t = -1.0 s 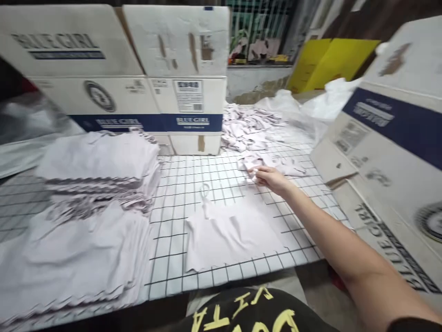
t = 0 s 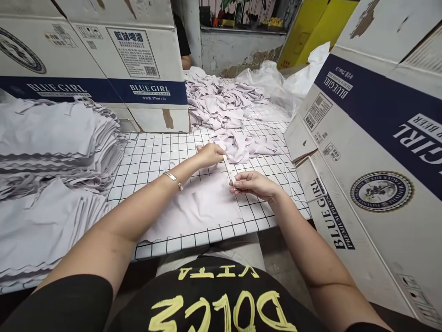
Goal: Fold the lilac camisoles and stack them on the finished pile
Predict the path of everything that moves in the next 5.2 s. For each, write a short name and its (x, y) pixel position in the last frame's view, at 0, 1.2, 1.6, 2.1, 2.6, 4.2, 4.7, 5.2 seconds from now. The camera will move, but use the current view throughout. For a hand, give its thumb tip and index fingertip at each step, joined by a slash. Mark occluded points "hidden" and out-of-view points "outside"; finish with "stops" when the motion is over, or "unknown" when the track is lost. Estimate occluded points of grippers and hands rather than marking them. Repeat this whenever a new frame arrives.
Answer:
lilac camisole: (197, 207) (200, 214) (200, 214) (200, 214) (196, 206) (16, 228) (58, 216) (58, 216)
left hand: (226, 157)/(226, 158) (206, 195)/(203, 199) (206, 196)/(203, 199) (206, 196)/(201, 201) (158, 205)/(152, 203) outside (111, 148)/(108, 147) (239, 116)/(231, 120)
right hand: (234, 185)/(233, 184) (208, 190)/(213, 192) (209, 191)/(213, 193) (206, 192)/(210, 194) (230, 189)/(240, 190) (55, 238)/(55, 237) (204, 165)/(206, 163) (231, 126)/(236, 116)

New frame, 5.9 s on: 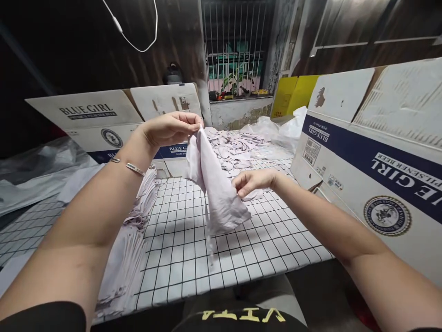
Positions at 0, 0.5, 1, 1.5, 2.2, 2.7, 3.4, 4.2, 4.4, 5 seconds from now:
lilac camisole: (218, 189) (189, 171) (205, 169) (230, 222) (234, 251) (235, 249) (231, 250) (232, 259) stops
left hand: (202, 130)/(202, 130) (187, 134)/(186, 134) (172, 156)/(172, 154) unknown
right hand: (241, 199)/(236, 199) (195, 178)/(195, 169) (237, 164)/(240, 163) (267, 234)/(270, 236) (239, 194)/(238, 185) (211, 286)/(200, 257) (210, 211)/(210, 212) (217, 217)/(219, 218) (216, 219)/(220, 220) (210, 228)/(214, 229)

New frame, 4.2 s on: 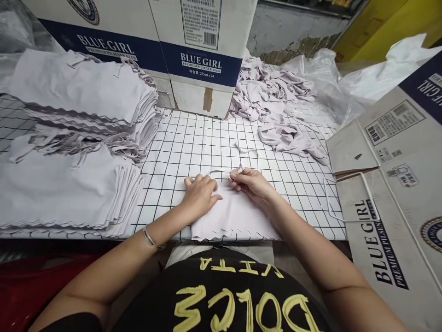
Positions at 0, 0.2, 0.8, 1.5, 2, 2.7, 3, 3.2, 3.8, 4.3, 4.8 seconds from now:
lilac camisole: (231, 212) (230, 210) (230, 212) (228, 212) (228, 213) (228, 214) (226, 213) (225, 209) (229, 209) (229, 205) (227, 204)
left hand: (220, 194)/(215, 192) (219, 194)/(216, 191) (220, 193)/(218, 197) (218, 193)/(218, 198) (220, 194)/(217, 199) (219, 195)/(218, 199) (214, 204)/(211, 199) (200, 211)/(199, 198) (204, 180)/(203, 169) (211, 155)/(210, 144) (220, 160)/(222, 154)
right hand: (232, 174)/(233, 175) (231, 176)/(233, 177) (222, 184)/(225, 185) (217, 188)/(220, 189) (223, 190)/(224, 191) (224, 189)/(229, 193) (216, 181)/(218, 177) (213, 161)/(219, 161) (257, 209)/(258, 197) (227, 237)/(219, 210) unknown

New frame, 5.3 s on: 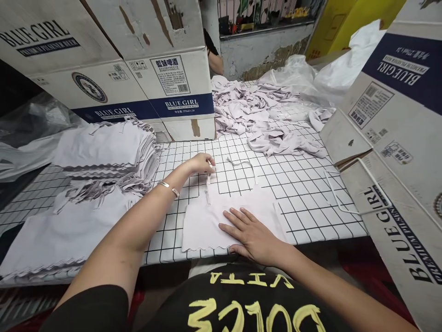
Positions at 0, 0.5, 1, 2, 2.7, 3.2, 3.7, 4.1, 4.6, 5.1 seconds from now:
left hand: (217, 174)/(216, 167) (204, 176)/(208, 173) (210, 173)/(210, 171) (217, 198)/(213, 202) (240, 249)/(246, 219) (275, 264)/(286, 235) (259, 184)/(269, 187) (262, 174)/(268, 173) (246, 210)/(241, 208) (246, 208)/(243, 209)

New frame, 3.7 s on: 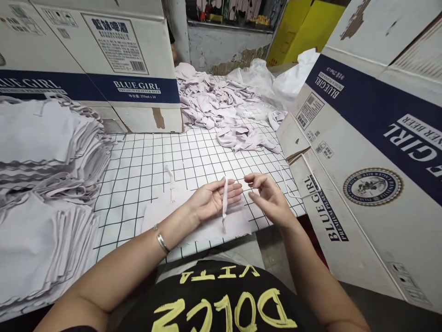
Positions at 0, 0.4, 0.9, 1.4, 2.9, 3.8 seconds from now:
left hand: (225, 179)/(234, 181) (228, 169)/(233, 168) (214, 205)/(209, 203) (214, 203)/(212, 205) (213, 203)/(210, 208) (164, 227)/(150, 227)
right hand: (248, 193)/(251, 190) (228, 226)/(225, 228) (229, 191)/(228, 190) (211, 195)/(211, 198) (217, 199)/(217, 199) (248, 208)/(254, 210)

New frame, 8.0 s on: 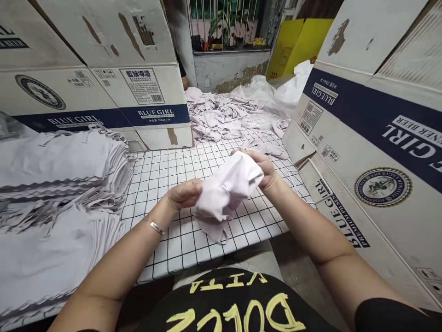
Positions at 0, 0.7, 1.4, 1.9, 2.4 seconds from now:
lilac camisole: (227, 192) (204, 153) (230, 178) (229, 159) (227, 174)
left hand: (201, 186)/(205, 197) (160, 146)/(155, 150) (236, 165)/(225, 171) (196, 162)/(192, 158) (192, 174)/(192, 175)
right hand: (238, 152)/(236, 158) (246, 128)/(248, 132) (239, 177)/(247, 177) (264, 159)/(265, 155) unknown

